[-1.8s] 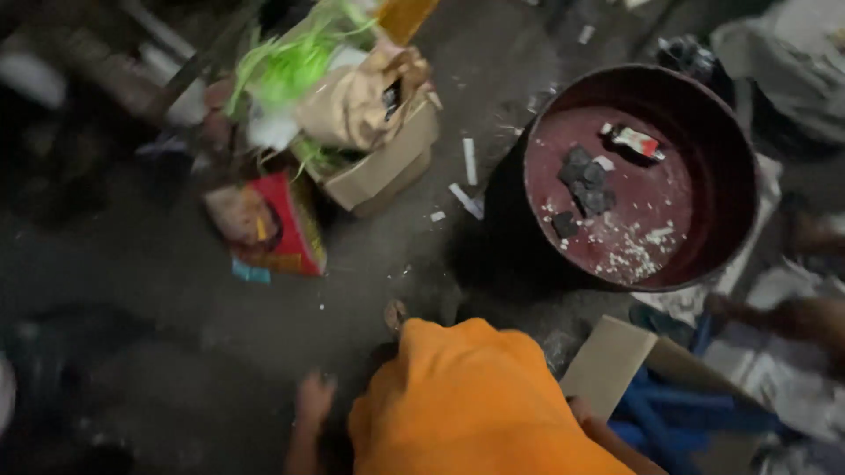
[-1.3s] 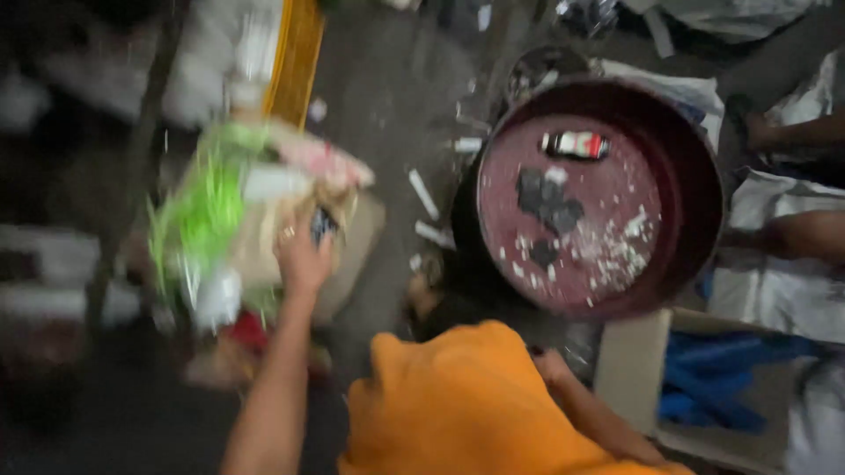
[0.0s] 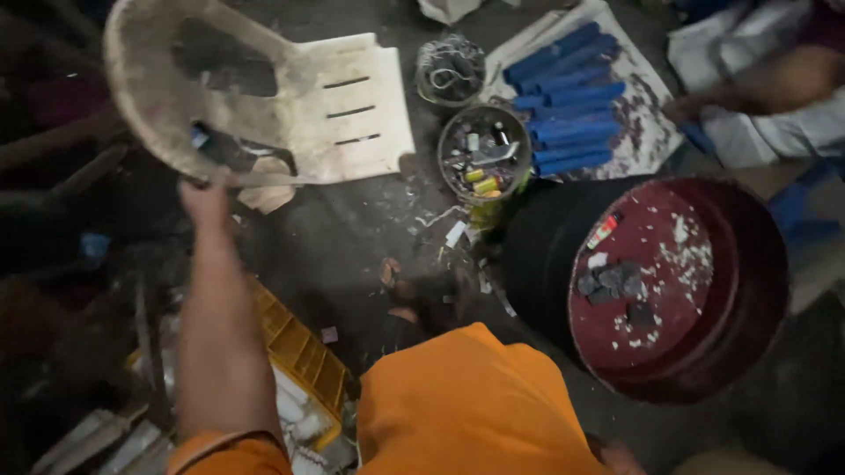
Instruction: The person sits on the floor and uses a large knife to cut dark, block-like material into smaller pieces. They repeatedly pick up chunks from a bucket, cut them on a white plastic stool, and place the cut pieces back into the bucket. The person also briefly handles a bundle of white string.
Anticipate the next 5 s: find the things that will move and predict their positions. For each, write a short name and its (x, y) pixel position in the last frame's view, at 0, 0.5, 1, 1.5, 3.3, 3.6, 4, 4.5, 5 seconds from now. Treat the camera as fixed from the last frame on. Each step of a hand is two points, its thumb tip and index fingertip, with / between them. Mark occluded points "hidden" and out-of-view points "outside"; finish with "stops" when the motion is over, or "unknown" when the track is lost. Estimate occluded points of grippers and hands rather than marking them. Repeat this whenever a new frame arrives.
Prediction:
white plastic chair: (277, 106) (274, 126) (240, 192) (243, 154) (414, 192) (376, 77) (421, 148) stops
left hand: (237, 162)/(208, 170) (215, 205)/(206, 215) (222, 295)/(191, 307) (335, 163)/(322, 159) (357, 96)/(348, 101) (366, 87)/(357, 92) (447, 53)/(460, 46) (457, 58)/(469, 47) (457, 23)/(458, 45)

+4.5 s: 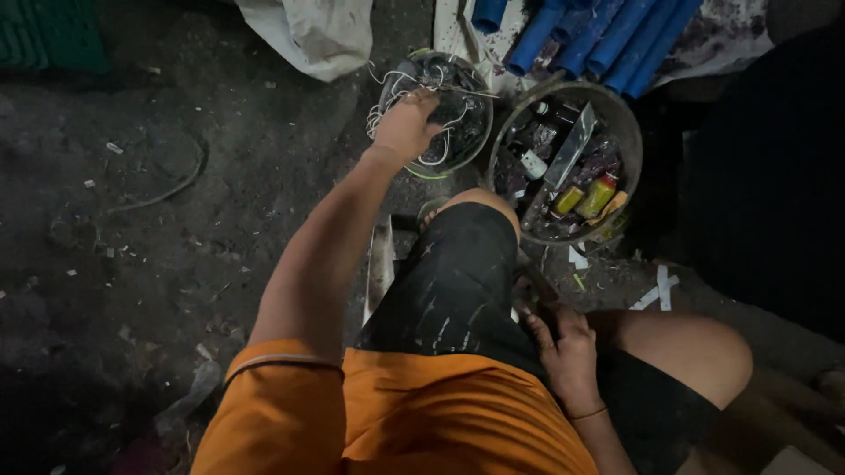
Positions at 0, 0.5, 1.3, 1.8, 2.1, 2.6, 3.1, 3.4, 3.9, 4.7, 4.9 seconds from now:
large knife: (561, 161) (561, 161) (561, 161) (561, 161) (572, 191) (599, 265) (586, 260) (590, 252) (581, 243) (529, 224) (537, 224)
dark gray round block: hidden (409, 97) (604, 239) (596, 196) (595, 181) (604, 204) (591, 196) (594, 198) (585, 193) (669, 213) hidden
left hand: (437, 124)/(437, 93) (399, 90)/(415, 95) (619, 268)/(616, 226) (595, 217)/(615, 190) (607, 202)/(611, 162) (609, 255)/(614, 178) (615, 251)/(611, 177) (618, 237)/(608, 186) (605, 230)/(592, 178) (701, 228)/(669, 179) outside
right hand: (534, 318)/(547, 305) (533, 321)/(544, 301) (630, 250)/(632, 238) (589, 195)/(592, 197) (591, 193)/(601, 190) (624, 354)/(630, 315) (608, 335)/(616, 300) (610, 329)/(618, 297) (603, 313)/(609, 286) (569, 232)/(566, 224) (571, 234)/(564, 226)

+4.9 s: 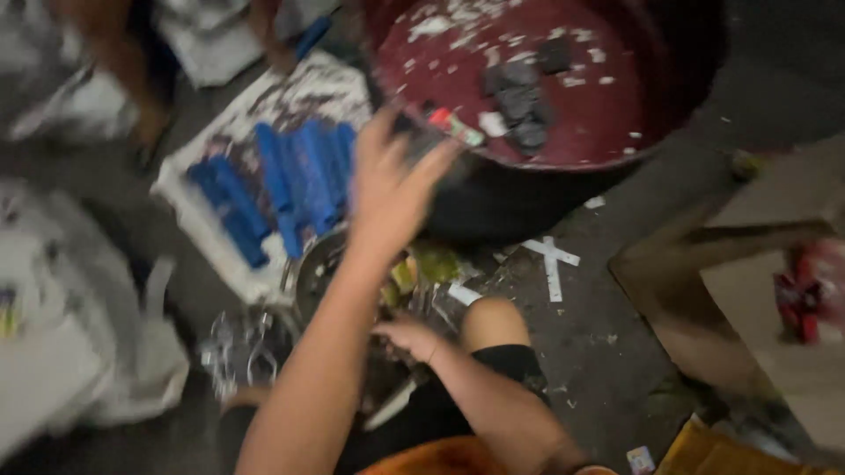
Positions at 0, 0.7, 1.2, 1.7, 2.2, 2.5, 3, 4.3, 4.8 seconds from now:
large knife: (387, 325) (398, 308) (390, 312) (397, 308) (396, 310) (406, 316) (300, 350) (339, 370) (343, 385)
dark gray round block: hidden hidden hidden hidden (223, 335) (221, 341) (188, 351) (249, 358) (237, 359)
left hand: (446, 158)/(394, 121) (214, 379)/(213, 373) (252, 344)/(239, 334) (263, 342)/(235, 338) (252, 328)/(238, 323) (240, 332)/(234, 331) (223, 350)/(179, 322) (296, 375)/(263, 332) (289, 372)/(246, 332)
right hand: (371, 325)/(375, 320) (384, 332)/(395, 322) (373, 335)/(377, 333) (377, 333)/(391, 320) (375, 330)/(388, 320) (381, 336)/(396, 321) (318, 404)/(307, 369) (358, 425)/(343, 396) (352, 437)/(337, 421)

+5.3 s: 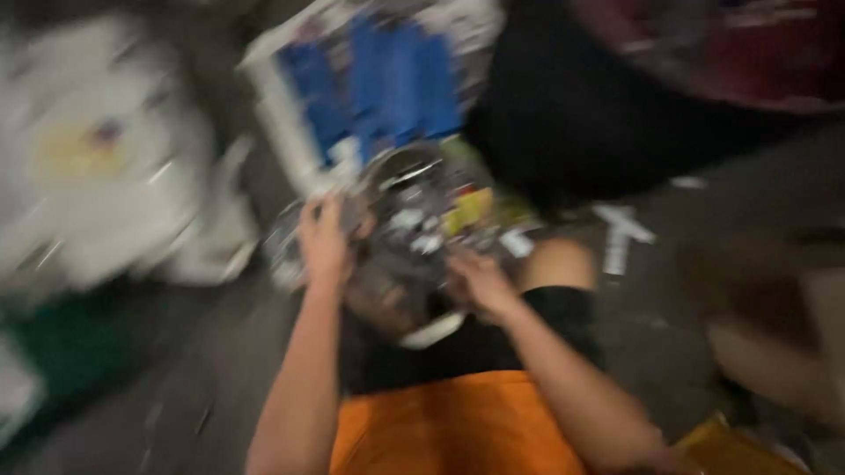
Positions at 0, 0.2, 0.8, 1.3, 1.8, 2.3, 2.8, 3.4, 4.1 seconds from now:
large knife: (434, 257) (444, 247) (431, 246) (418, 246) (435, 239) (420, 233) (372, 259) (383, 255) hidden
dark gray round block: (341, 214) (820, 48) hidden hidden hidden hidden hidden hidden hidden
dark gray round block: hidden hidden hidden (308, 246) (288, 237) (284, 216) (301, 208) (334, 226) (350, 215)
left hand: (349, 201)/(336, 201) (468, 135)/(462, 137) (272, 200)/(275, 197) (317, 258)/(302, 249) (297, 236)/(282, 232) (283, 221)/(289, 205) (333, 235)/(294, 181) (372, 243)/(337, 199) (371, 209)/(342, 205)
right hand: (446, 265)/(446, 265) (444, 253)/(442, 257) (454, 253)/(462, 260) (440, 261)/(447, 265) (444, 256)/(464, 253) (442, 267)/(441, 247) (414, 305)/(402, 269) (420, 301)/(408, 267) (440, 256)/(441, 261)

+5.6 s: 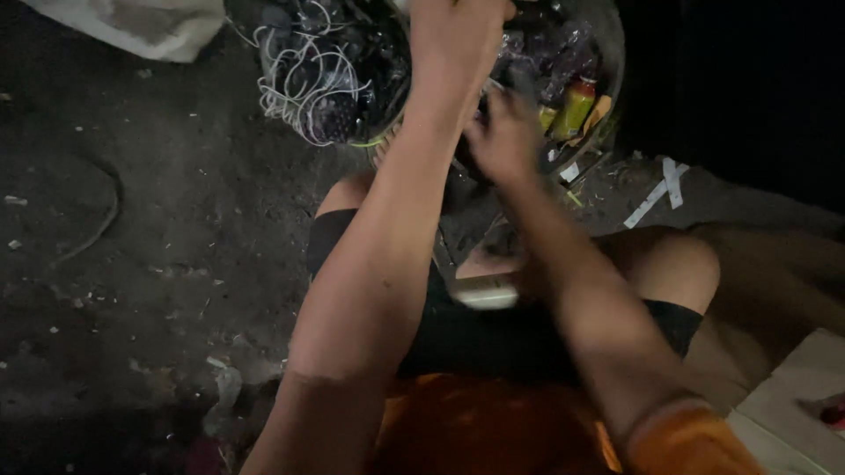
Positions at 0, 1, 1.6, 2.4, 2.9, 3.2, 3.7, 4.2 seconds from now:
large knife: hidden (524, 162) (573, 160) (650, 157) (720, 106) (651, 139) (624, 165) (594, 171)
dark gray round block: hidden hidden hidden hidden (467, 79) (583, 71) (584, 91) (566, 110)
left hand: outside (541, 21)/(522, 17) (537, 97)/(529, 77) (485, 96)/(482, 79) (479, 115)/(479, 99) (603, 91)/(587, 15) (597, 155)/(602, 25) (591, 159)/(597, 67)
right hand: (471, 117)/(486, 96) (501, 95)/(513, 77) (538, 104)/(539, 105) (634, 185)/(633, 154) (663, 156)/(652, 133) (640, 163)/(630, 133) (614, 212)/(623, 155) (586, 216)/(607, 166)

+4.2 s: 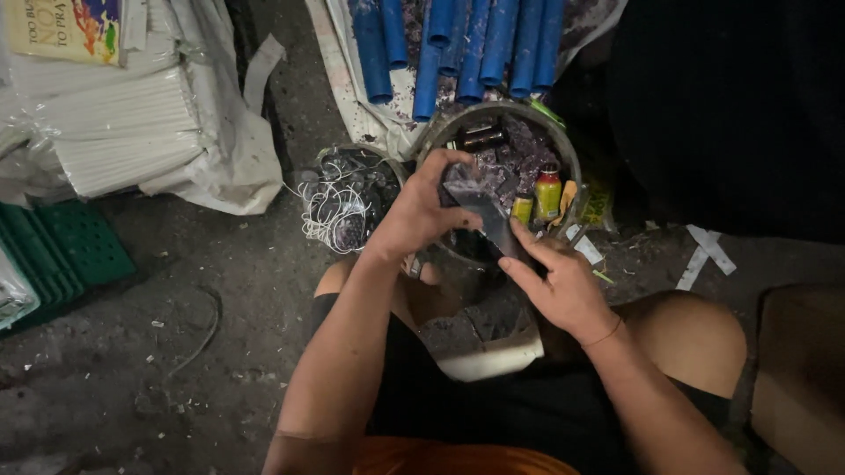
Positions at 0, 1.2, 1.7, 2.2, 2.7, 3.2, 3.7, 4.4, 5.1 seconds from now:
large knife: (494, 224) hidden hidden (525, 217) (496, 221) (496, 215) (499, 209) (496, 209) (514, 248)
dark gray round block: (458, 186) hidden (477, 147) (473, 162) (452, 171) (453, 158) (442, 161) (441, 166) (450, 161)
left hand: (488, 216)/(472, 155) (483, 152)/(491, 141) (475, 155)/(482, 99) (493, 194)/(498, 148) (491, 198)/(474, 144) (482, 197)/(456, 123) (489, 170)/(472, 134) (470, 175)/(448, 156) (479, 163)/(456, 147)
right hand: (504, 261)/(509, 220) (558, 247)/(537, 220) unknown

